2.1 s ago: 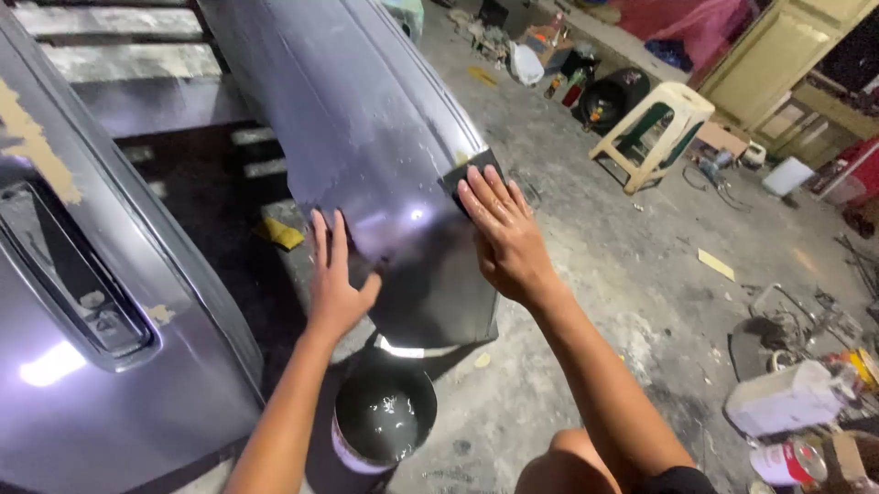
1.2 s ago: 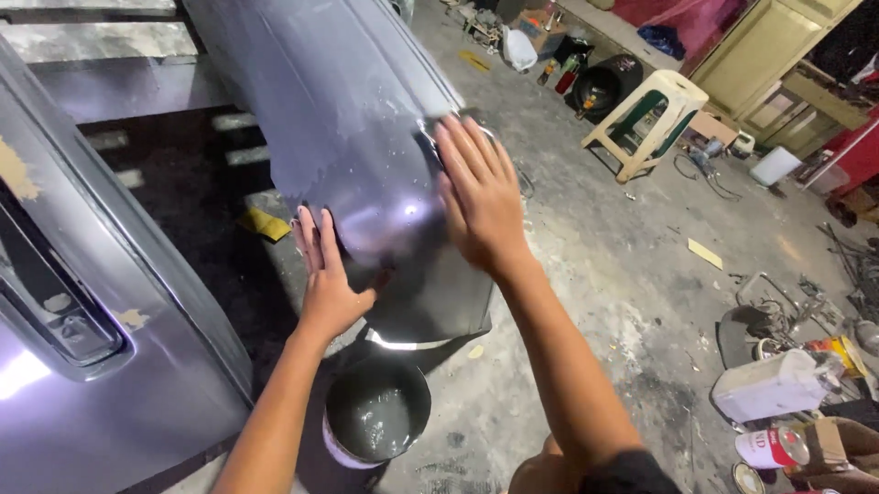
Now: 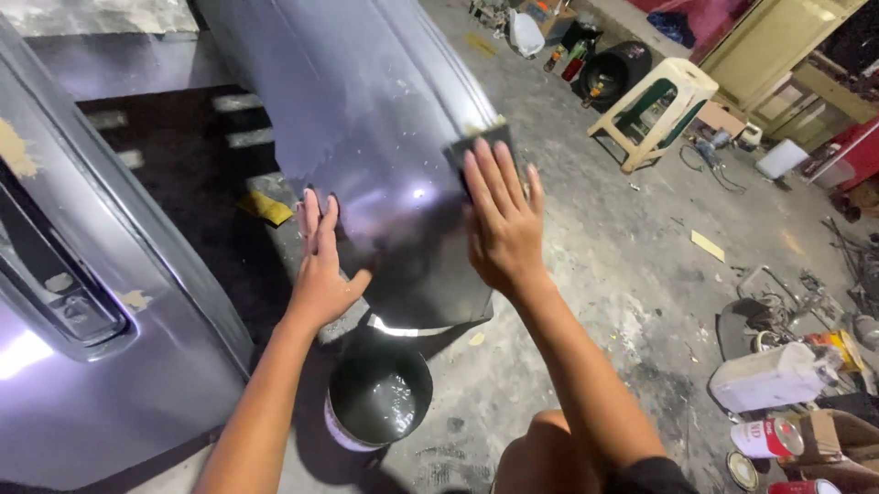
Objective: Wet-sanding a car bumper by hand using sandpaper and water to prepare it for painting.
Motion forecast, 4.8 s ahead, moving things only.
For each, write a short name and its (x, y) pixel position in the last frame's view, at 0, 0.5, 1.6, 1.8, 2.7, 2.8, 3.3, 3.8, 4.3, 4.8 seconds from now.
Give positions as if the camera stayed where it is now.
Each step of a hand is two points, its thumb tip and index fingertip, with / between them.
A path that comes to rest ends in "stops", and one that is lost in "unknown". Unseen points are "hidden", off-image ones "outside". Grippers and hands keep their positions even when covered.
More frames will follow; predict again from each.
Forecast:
black sandpaper sheet: (481, 154) (480, 159) (484, 164) (462, 120) (473, 145) (481, 176) (479, 160) (439, 103) (443, 86) (454, 87)
left hand: (364, 270)/(330, 197) (370, 267)/(330, 198) (366, 267)/(331, 198) (367, 269)/(334, 197) (364, 261)/(329, 195) (364, 260)/(328, 196) (367, 251)/(329, 189) (366, 253)/(327, 192) stops
right hand: (472, 203)/(467, 159) (477, 207)/(468, 165) (478, 215)/(465, 170) (453, 160)/(442, 114) (461, 192)/(458, 145) (470, 222)/(466, 180) (468, 208)/(463, 162) (437, 140)/(430, 91) (446, 115)/(437, 75) (458, 114)/(448, 73)

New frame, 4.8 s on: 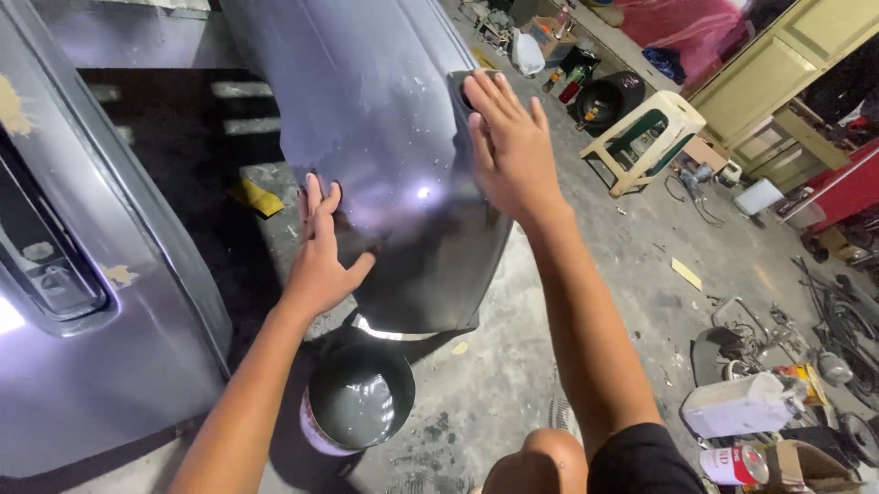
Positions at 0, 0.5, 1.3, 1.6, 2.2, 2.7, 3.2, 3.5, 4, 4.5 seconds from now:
black sandpaper sheet: (471, 93) (481, 100) (470, 265) (450, 278) (472, 260) (525, 258) (529, 264) (533, 268) (580, 186) (475, 169)
left hand: (370, 257)/(336, 187) (369, 258)/(339, 187) (397, 242)/(375, 177) (409, 245)/(395, 180) (438, 183)/(422, 129) (501, 187)/(472, 129) (506, 186)/(477, 125) (486, 206)/(468, 154) (471, 196)/(465, 134) (435, 165)/(428, 125)
right hand: (472, 120)/(466, 79) (480, 126)/(475, 84) (489, 277)/(465, 255) (441, 279)/(431, 282) (481, 261)/(456, 259) (535, 256)/(512, 258) (537, 254)/(518, 263) (537, 252)/(524, 262) (565, 186)/(574, 186) (496, 202)/(461, 195)

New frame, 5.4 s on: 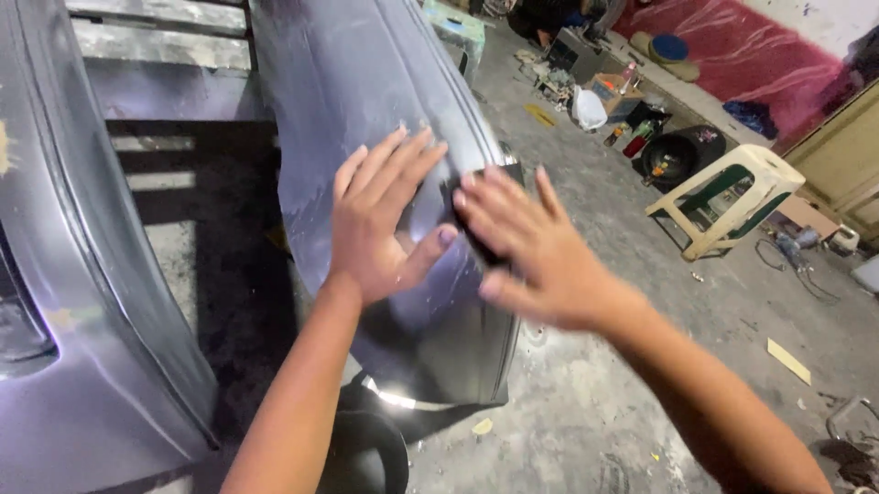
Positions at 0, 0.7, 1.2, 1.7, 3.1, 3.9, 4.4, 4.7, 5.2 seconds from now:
black sandpaper sheet: (488, 206) (442, 168) (467, 181) (444, 165) hidden hidden (488, 258) (482, 191) (477, 197)
left hand: (454, 229)/(445, 151) (437, 179)/(403, 138) (467, 186)/(429, 137) (439, 311)/(389, 213) unknown
right hand: (477, 283)/(454, 197) (437, 152)/(447, 150) (464, 171)/(466, 161) (434, 169)/(442, 147) unknown

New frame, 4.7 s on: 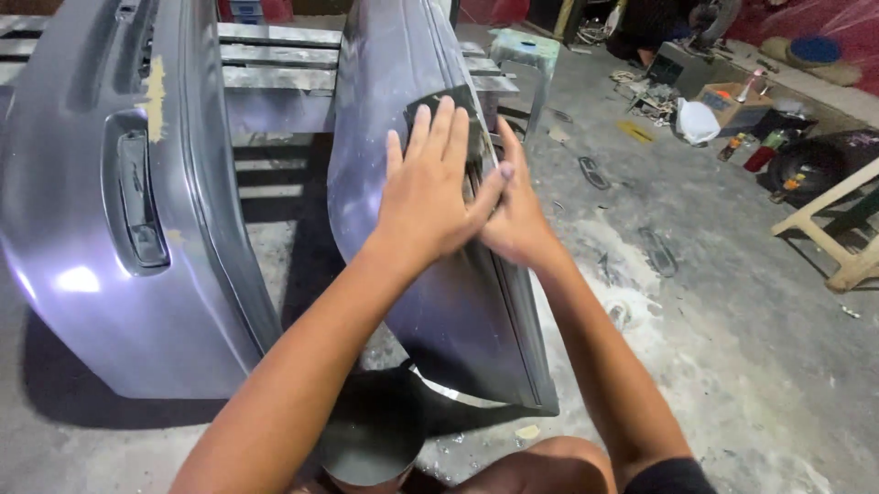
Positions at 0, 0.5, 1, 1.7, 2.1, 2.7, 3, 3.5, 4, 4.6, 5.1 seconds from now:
black sandpaper sheet: (445, 121) (435, 121) (423, 161) (422, 137) (420, 144) (432, 98) (436, 155) (437, 137) (436, 133) (424, 99) (423, 123)
left hand: (503, 170)/(462, 111) (489, 181)/(456, 108) (477, 242)/(444, 161) (491, 210)/(447, 129) (485, 222)/(441, 136) (481, 146)/(444, 86) (490, 229)/(458, 148) (488, 213)/(459, 130) (485, 203)/(457, 123) (466, 140)/(435, 83) (483, 184)/(442, 113)
right hand: (467, 190)/(501, 122) (515, 212)/(519, 248) (519, 214)/(504, 247) (516, 217)/(506, 251) (514, 218)/(498, 248) (517, 218)/(508, 251) (516, 218)/(509, 251) (516, 219)/(509, 251) (516, 217)/(507, 248) (516, 221)/(511, 255) (518, 220)/(514, 251)

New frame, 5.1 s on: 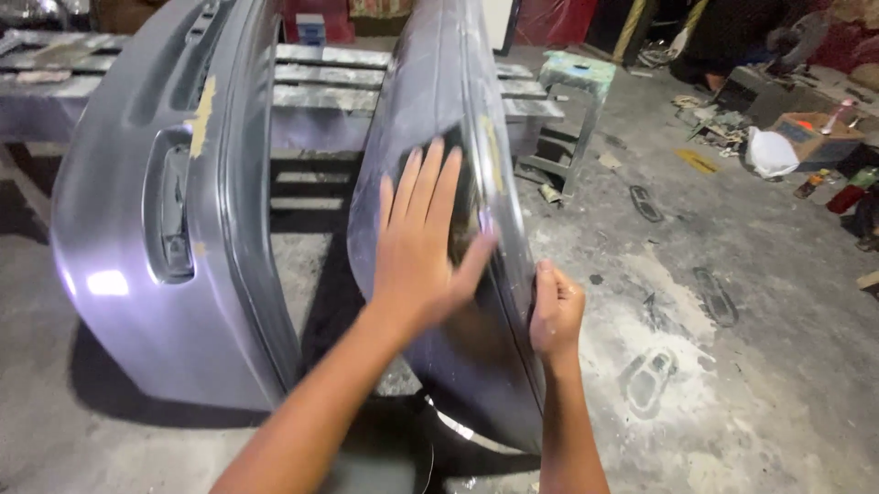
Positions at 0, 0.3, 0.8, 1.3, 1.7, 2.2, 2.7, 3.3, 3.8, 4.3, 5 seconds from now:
black sandpaper sheet: (437, 165) (449, 152) (440, 161) (443, 192) (440, 193) (448, 194) (450, 159) (447, 203) (440, 167) (439, 143) (418, 130)
left hand: (498, 233)/(458, 154) (495, 211)/(463, 140) (497, 224)/(463, 150) (505, 271)/(464, 186) (505, 276)/(463, 192) (513, 275)/(474, 186) (503, 225)/(466, 146) (522, 287)/(468, 195) (493, 231)/(458, 148) (492, 198)/(461, 130) (401, 183)/(427, 122)

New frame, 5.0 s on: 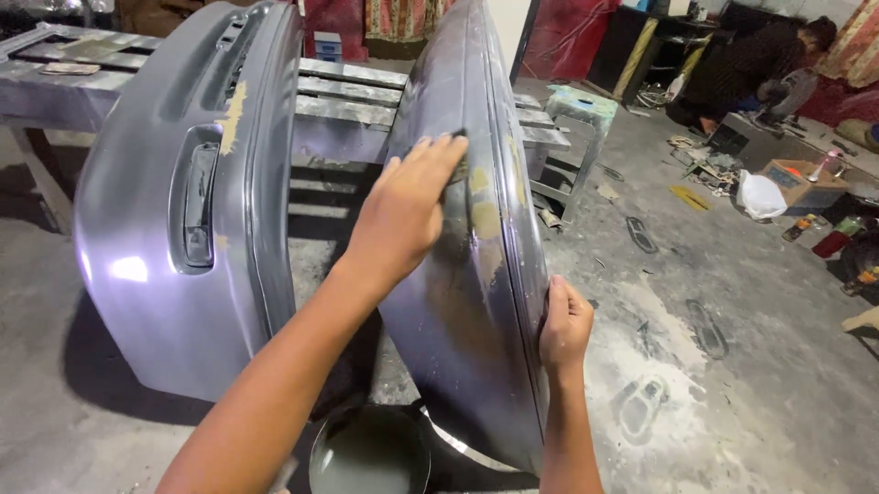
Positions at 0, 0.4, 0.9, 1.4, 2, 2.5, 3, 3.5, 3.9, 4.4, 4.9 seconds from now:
black sandpaper sheet: (450, 148) (447, 199) (455, 161) (456, 152) (456, 161) (459, 160) (457, 148) (460, 144) (447, 205) (444, 222) (452, 179)
left hand: (429, 196)/(460, 141) (451, 247)/(480, 195) (472, 190)/(484, 150) (476, 177)/(484, 143) (473, 189)/(485, 152) (470, 186)/(480, 149) (467, 174)/(479, 138) (479, 158)/(487, 130) (469, 243)/(478, 193) (466, 271)/(473, 218) (475, 214)/(483, 168)

